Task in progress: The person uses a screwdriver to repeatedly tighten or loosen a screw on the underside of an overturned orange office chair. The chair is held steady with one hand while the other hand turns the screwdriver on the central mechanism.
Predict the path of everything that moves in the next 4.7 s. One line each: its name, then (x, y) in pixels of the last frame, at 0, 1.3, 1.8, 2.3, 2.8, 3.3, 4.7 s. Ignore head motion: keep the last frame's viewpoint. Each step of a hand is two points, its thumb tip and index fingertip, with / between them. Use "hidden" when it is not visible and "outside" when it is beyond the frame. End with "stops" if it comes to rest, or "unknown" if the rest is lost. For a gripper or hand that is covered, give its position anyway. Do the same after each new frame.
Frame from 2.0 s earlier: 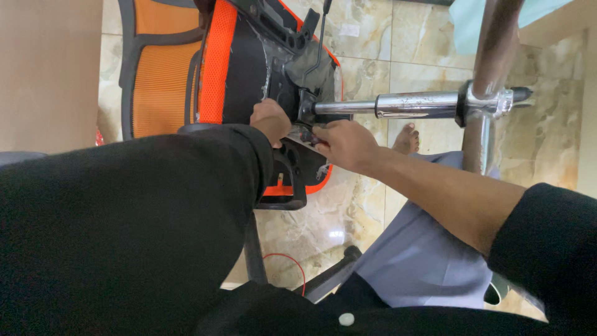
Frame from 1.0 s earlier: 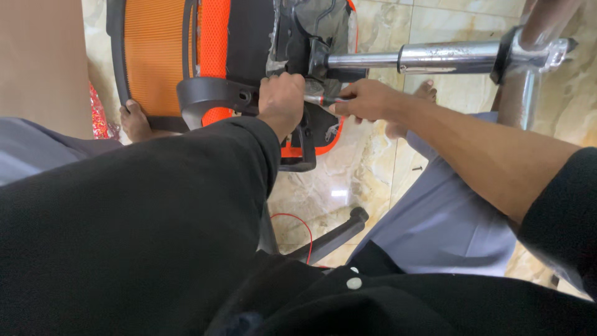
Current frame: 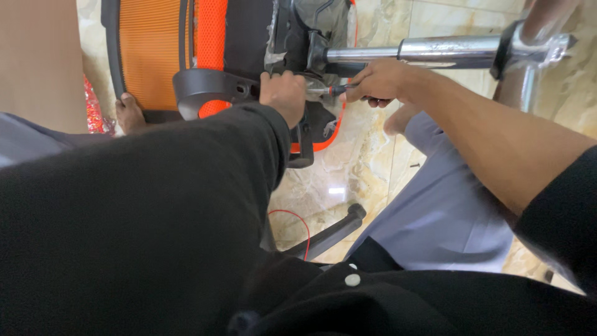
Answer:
red and black screwdriver: (334, 91) (346, 82) (339, 87) (317, 85) (339, 73) (327, 85) (332, 99)
left hand: (296, 93)/(296, 88) (294, 128)/(298, 119) (306, 112)/(300, 103) (334, 164)/(328, 162) (313, 136)/(310, 128) (293, 88)/(286, 84) (290, 90)/(293, 89)
right hand: (344, 100)/(352, 101) (358, 94)/(371, 98) (351, 104)/(356, 108) (308, 101)/(318, 110) (337, 93)/(347, 97) (334, 100)/(339, 102) (337, 113)/(333, 105)

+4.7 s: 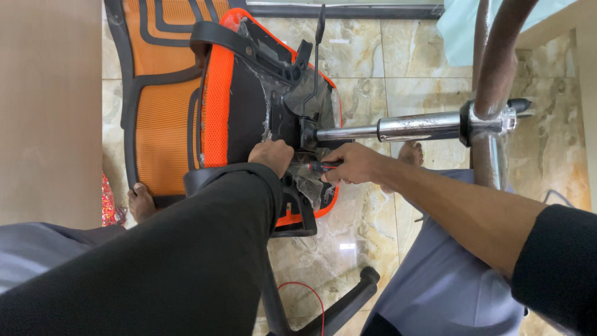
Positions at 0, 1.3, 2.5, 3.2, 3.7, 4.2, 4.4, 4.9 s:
red and black screwdriver: (318, 167) (320, 163) (318, 157) (329, 158) (325, 157) (325, 159) (320, 157) (320, 157)
left hand: (280, 161)/(282, 159) (289, 163)/(292, 161) (295, 161)/(294, 160) (307, 164)/(306, 161) (300, 165)/(300, 161) stops
right hand: (324, 180)/(321, 172) (348, 158)/(347, 165) (353, 163)/(347, 154) (351, 163)/(344, 152) (341, 147)/(351, 164) (345, 143)/(350, 162) (338, 164)/(338, 159) (336, 168)/(340, 160)

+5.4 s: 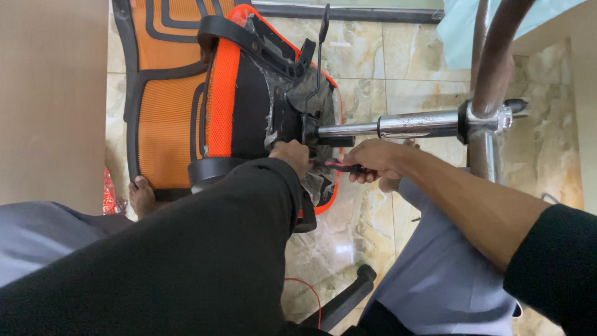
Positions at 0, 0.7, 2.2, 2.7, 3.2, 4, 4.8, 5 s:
right hand: (340, 160)/(347, 172) (335, 173)/(337, 151) (340, 180)/(342, 170) (344, 177)/(341, 162) (341, 176)/(343, 165) (336, 162)/(343, 177) (346, 181)/(344, 161) (348, 176)/(334, 159)

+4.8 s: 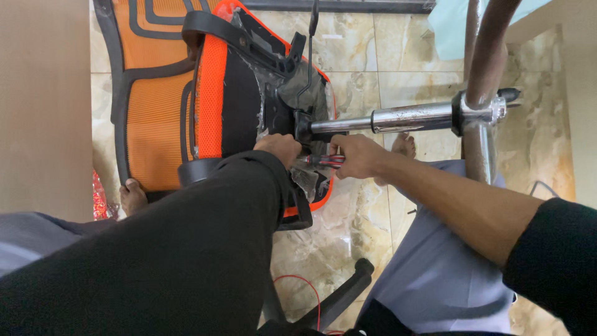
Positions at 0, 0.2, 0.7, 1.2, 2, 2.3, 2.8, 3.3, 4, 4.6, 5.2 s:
right hand: (341, 176)/(339, 156) (342, 171)/(328, 154) (334, 164)/(343, 151) (337, 161)/(343, 152) (333, 152)/(339, 169) (337, 170)/(342, 159) (341, 162)/(339, 150) (335, 158)/(340, 155) (335, 164)/(342, 155) (337, 162)/(342, 174) (338, 167)/(335, 167)

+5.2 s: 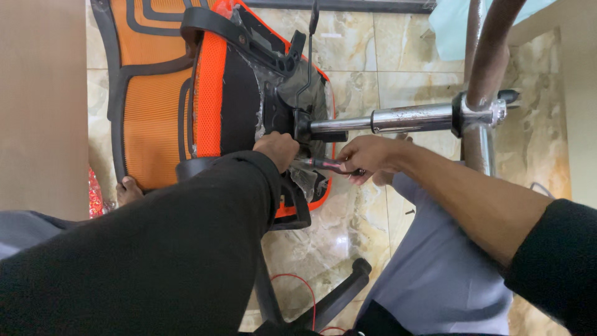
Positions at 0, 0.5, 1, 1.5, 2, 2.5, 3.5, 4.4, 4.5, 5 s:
red and black screwdriver: (322, 163) (319, 174) (321, 162) (321, 162) (320, 163) (319, 162) (314, 143) (316, 148) (318, 152) (320, 151)
right hand: (340, 168)/(336, 168) (332, 184)/(332, 185) (331, 173)/(331, 162) (334, 168)/(333, 161) (331, 167)/(332, 166) (325, 156)/(326, 165) (339, 143)/(330, 131) (335, 134)/(337, 149) (333, 142)/(335, 155) (338, 138)/(338, 153)

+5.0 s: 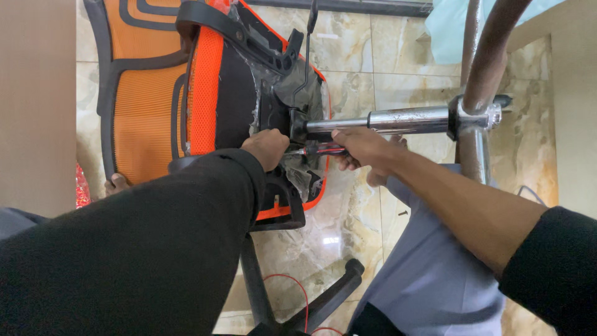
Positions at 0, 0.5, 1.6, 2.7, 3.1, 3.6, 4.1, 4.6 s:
left hand: (275, 150)/(282, 149) (274, 150)/(279, 148) (277, 148)/(282, 147) (290, 151)/(292, 149) (295, 158)/(293, 151) (293, 158)/(291, 151) (293, 155)/(291, 149) (286, 150)/(289, 146)
right hand: (335, 136)/(334, 151) (336, 131)/(337, 148) (331, 137)/(334, 153) (337, 137)/(338, 150) (329, 162)/(325, 161) (327, 163)/(326, 156) (319, 150)/(321, 160) (319, 151)/(329, 150)

